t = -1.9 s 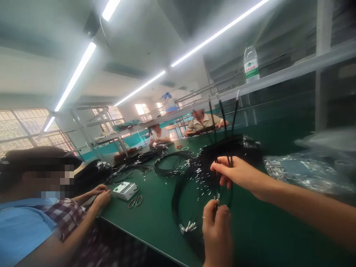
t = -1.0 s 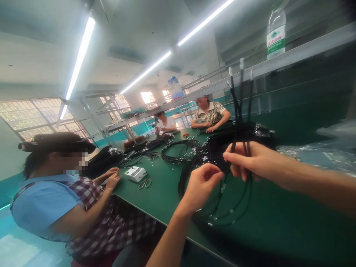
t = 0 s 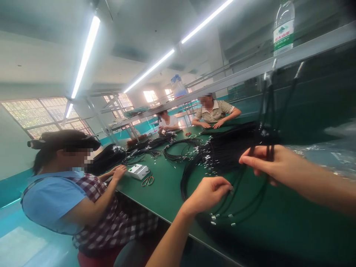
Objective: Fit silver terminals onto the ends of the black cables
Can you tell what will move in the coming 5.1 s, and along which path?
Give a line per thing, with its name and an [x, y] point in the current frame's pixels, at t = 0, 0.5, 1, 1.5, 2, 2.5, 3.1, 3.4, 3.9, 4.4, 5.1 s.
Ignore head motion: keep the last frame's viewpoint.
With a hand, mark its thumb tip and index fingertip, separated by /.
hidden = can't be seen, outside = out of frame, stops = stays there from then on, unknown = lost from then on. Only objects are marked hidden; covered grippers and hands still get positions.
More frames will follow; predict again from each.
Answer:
bunch of black cables with silver terminals: [263, 158] [266, 164] [259, 165] [234, 147] [201, 157] [186, 155] [184, 154] [212, 160] [213, 177] [208, 175] [208, 174]
left hand: [231, 187]/[234, 192] [229, 204]/[231, 209] [225, 207]/[228, 196] [228, 180]/[218, 166] [212, 160]/[210, 167] [197, 152]/[194, 161] [193, 148]/[192, 154] [222, 159]/[223, 160] [203, 191]/[202, 182] [203, 216]/[203, 210] [207, 213]/[206, 202]
right hand: [239, 158]/[242, 164] [247, 160]/[249, 167] [250, 148]/[250, 157] [225, 132]/[227, 140] [212, 148]/[214, 140] [208, 210]/[202, 209] [198, 206]/[195, 196] [198, 186]/[197, 184] [204, 175]/[205, 179] [200, 173]/[199, 179] [200, 173]/[200, 178]

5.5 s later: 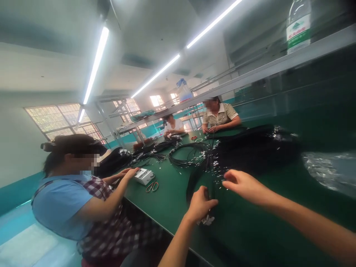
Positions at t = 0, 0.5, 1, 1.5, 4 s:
bunch of black cables with silver terminals: [210, 182] [218, 185] [218, 185] [218, 185] hidden
left hand: [217, 203]/[210, 194] [213, 216]/[217, 217] [217, 250]/[222, 240] [218, 245]/[222, 240] unknown
right hand: [223, 183]/[223, 183] [252, 261]/outside [251, 260]/[242, 258] [253, 263]/[244, 257] outside/[344, 180]

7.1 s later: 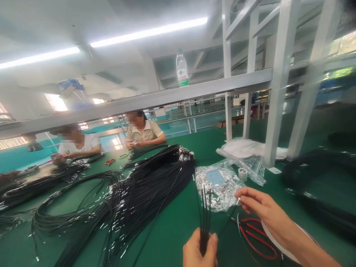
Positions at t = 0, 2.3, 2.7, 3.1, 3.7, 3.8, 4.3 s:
bunch of five thin black cables: [205, 234] [200, 231] [199, 233] [194, 233] [199, 234] [199, 236] [207, 241]
small silver terminal: [239, 200] [232, 199] [225, 212] [207, 226] [215, 234] [216, 235] [226, 246]
small silver terminal: hidden hidden hidden hidden hidden [222, 190] [232, 199]
left hand: [218, 230]/[213, 246] [211, 228]/[209, 242] [209, 229]/[209, 243] [197, 222]/[202, 239] [209, 227]/[207, 245] [210, 229]/[209, 245] [221, 237]/[216, 254]
right hand: [239, 196]/[236, 199] [233, 192]/[232, 196] [224, 203]/[225, 208] [220, 197]/[218, 200] [217, 200]/[217, 201] [223, 192]/[221, 194] [232, 191]/[231, 196]

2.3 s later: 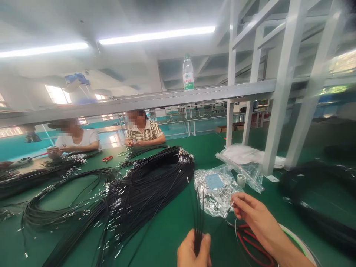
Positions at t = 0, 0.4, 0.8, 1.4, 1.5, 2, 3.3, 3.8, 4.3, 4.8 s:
bunch of five thin black cables: [199, 234] [197, 236] [193, 235] [198, 237] [198, 238] [205, 244] hidden hidden hidden [206, 246]
small silver terminal: [232, 203] [225, 215] [207, 229] [214, 237] [215, 238] [225, 250] hidden hidden hidden [226, 251]
small silver terminal: hidden hidden hidden hidden [222, 194] [233, 203] hidden hidden hidden [224, 223]
small silver terminal: hidden hidden hidden hidden hidden hidden hidden [234, 193] [232, 196] [231, 200]
left hand: [210, 231]/[207, 246] [208, 232]/[207, 247] [197, 225]/[200, 242] [208, 230]/[205, 248] [209, 232]/[207, 248] [220, 240]/[215, 258] unknown
right hand: [234, 196]/[232, 200] [224, 207]/[224, 212] [219, 201]/[217, 204] [216, 204]/[216, 205] [223, 196]/[220, 198] [233, 195]/[231, 201] [210, 205]/[211, 205] [235, 193]/[236, 195] [234, 194]/[232, 193] [230, 197]/[230, 197]

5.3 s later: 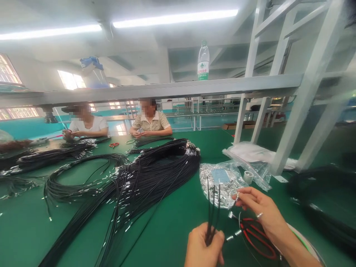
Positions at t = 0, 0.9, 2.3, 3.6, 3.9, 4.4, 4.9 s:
small silver terminal: [230, 238] [230, 238] [227, 234] [236, 245] [234, 244] [232, 240] [235, 246]
small silver terminal: [231, 214] [231, 215] [224, 218] [235, 229] [235, 230] [231, 226] [236, 232]
small silver terminal: [238, 196] [239, 196] [231, 197] [249, 204] [253, 207] [245, 201] [253, 207]
small silver terminal: hidden hidden hidden [230, 194] [232, 200] [224, 214] [229, 218]
left hand: [223, 230]/[218, 243] [224, 231]/[220, 243] [219, 220]/[212, 236] [227, 230]/[217, 242] [225, 229]/[218, 242] [223, 225]/[215, 241] [228, 232]/[218, 244]
right hand: [238, 192]/[238, 194] [239, 193]/[238, 193] [214, 199]/[213, 199] [231, 196]/[227, 193] [229, 203]/[227, 202] [216, 197]/[216, 197] [237, 186]/[233, 188]

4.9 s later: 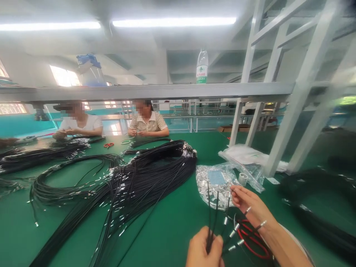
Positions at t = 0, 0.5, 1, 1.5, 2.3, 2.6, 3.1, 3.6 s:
bunch of five thin black cables: [211, 236] [213, 238] [213, 238] [213, 239] stops
small silver terminal: [232, 248] [235, 252] [235, 252] [236, 254] [237, 255] stops
small silver terminal: [233, 234] [236, 238] [236, 237] [237, 239] [238, 241] stops
small silver terminal: [249, 209] [255, 213] [255, 213] [257, 215] [258, 217] [259, 218] stops
small silver terminal: [226, 220] [230, 224] [230, 225] [231, 226] [232, 229] stops
small silver terminal: [230, 189] [235, 197] [236, 196] [237, 198] [237, 199] [237, 200] [240, 203] [236, 204]
left hand: [225, 235]/[215, 247] [232, 237]/[220, 249] [231, 236]/[220, 248] [230, 236]/[220, 249] [230, 241]/[221, 251] [229, 241]/[222, 252] [233, 241]/[224, 253] [232, 240]/[222, 251]
right hand: [233, 188]/[229, 190] [235, 191]/[232, 195] [238, 190]/[236, 194] [237, 192]/[235, 197] [238, 192]/[235, 197] [237, 193]/[235, 199] [238, 195]/[237, 202] [236, 199]/[235, 204]

